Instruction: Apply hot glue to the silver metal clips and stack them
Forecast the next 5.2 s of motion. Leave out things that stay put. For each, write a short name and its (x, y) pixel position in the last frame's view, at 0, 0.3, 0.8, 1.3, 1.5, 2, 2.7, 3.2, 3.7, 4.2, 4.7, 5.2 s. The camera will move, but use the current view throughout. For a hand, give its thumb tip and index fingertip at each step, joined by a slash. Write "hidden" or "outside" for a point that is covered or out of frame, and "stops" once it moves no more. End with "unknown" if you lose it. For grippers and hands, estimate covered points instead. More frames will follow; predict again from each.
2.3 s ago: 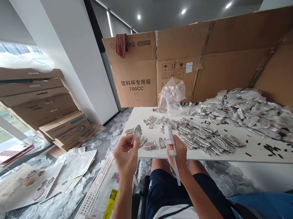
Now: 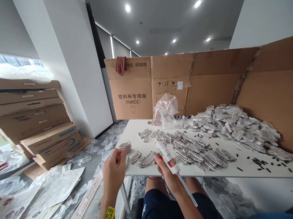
white hot glue gun: (167, 157) (167, 157) (167, 158) (167, 158) (167, 159) (165, 160) (157, 170) (157, 169) (157, 169) (152, 172) (169, 157) (167, 156)
silver metal clip: (147, 160) (148, 160) (148, 161) (148, 162) (148, 162) (143, 165) (137, 161) (137, 162) (137, 162) (136, 160) (136, 161) (149, 163)
left hand: (126, 150)/(123, 160) (133, 157)/(131, 169) (115, 157)/(110, 180) (133, 156)/(133, 165) (129, 151)/(130, 165) (145, 158)/(143, 166) (137, 155)/(137, 159) (137, 155)/(137, 160) (138, 156)/(136, 161) (136, 155)/(135, 159) (136, 156)/(136, 162) (149, 156)/(147, 160)
right hand: (156, 155)/(157, 166) (156, 155)/(158, 167) (155, 155)/(156, 166) (156, 156)/(157, 164) (155, 157)/(158, 168) (153, 158)/(155, 169) (148, 170)/(154, 180) (149, 167)/(158, 178) (149, 169)/(159, 179) (151, 171)/(151, 171) (158, 154)/(156, 161) (154, 156)/(154, 163)

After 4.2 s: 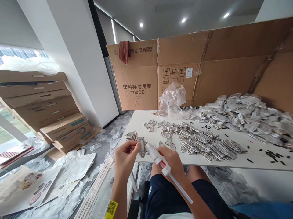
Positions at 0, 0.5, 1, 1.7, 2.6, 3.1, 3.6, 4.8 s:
white hot glue gun: (157, 158) (175, 145) (172, 144) (183, 139) (185, 138) (187, 138) stops
silver metal clip: (141, 147) (141, 148) (154, 150) (149, 145) stops
left hand: (142, 143)/(141, 146) (142, 143)/(142, 149) (154, 144)/(153, 148) (148, 148)/(150, 144) (152, 147)/(154, 142) (166, 160)/(170, 158) (158, 166)/(165, 166) (165, 159)/(168, 161)
right hand: (157, 157)/(157, 158) (164, 142)/(161, 148) (159, 143)/(159, 150) (170, 137)/(168, 139) (172, 136)/(170, 138) (173, 137)/(171, 139) stops

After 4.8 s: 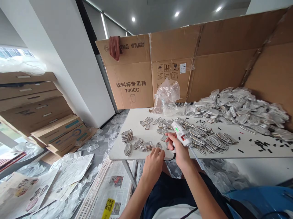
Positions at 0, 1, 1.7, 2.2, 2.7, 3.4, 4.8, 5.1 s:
white hot glue gun: (181, 134) (177, 134) (175, 137) (174, 139) (172, 140) (173, 141) (161, 151) (156, 154)
silver metal clip: (159, 146) (163, 142) (159, 144) (159, 145) (157, 144) (155, 143) (141, 137) (140, 137)
left hand: (160, 156)/(164, 158) (162, 149)/(163, 151) (155, 145)/(158, 144) (155, 147)/(161, 147) (156, 148)/(161, 147) (156, 142)/(154, 146) (144, 140)/(140, 140) (142, 140)/(139, 141)
right hand: (168, 134)/(167, 135) (165, 133)/(164, 135) (161, 138)/(160, 136) (160, 138)/(158, 136) (159, 139)/(157, 136) (159, 139)/(158, 137) (153, 148)/(158, 159) (154, 150)/(153, 151)

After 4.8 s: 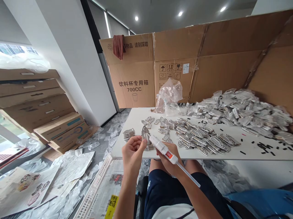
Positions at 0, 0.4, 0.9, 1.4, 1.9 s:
white hot glue gun: (163, 150) (159, 152) (175, 138) (173, 142) (167, 145)
silver metal clip: (146, 135) (144, 135) (141, 136) (141, 139) (143, 141)
right hand: (156, 147)/(161, 157) (157, 148)/(156, 150) (169, 135)/(167, 139) (162, 138)/(159, 144) (155, 143)/(153, 148)

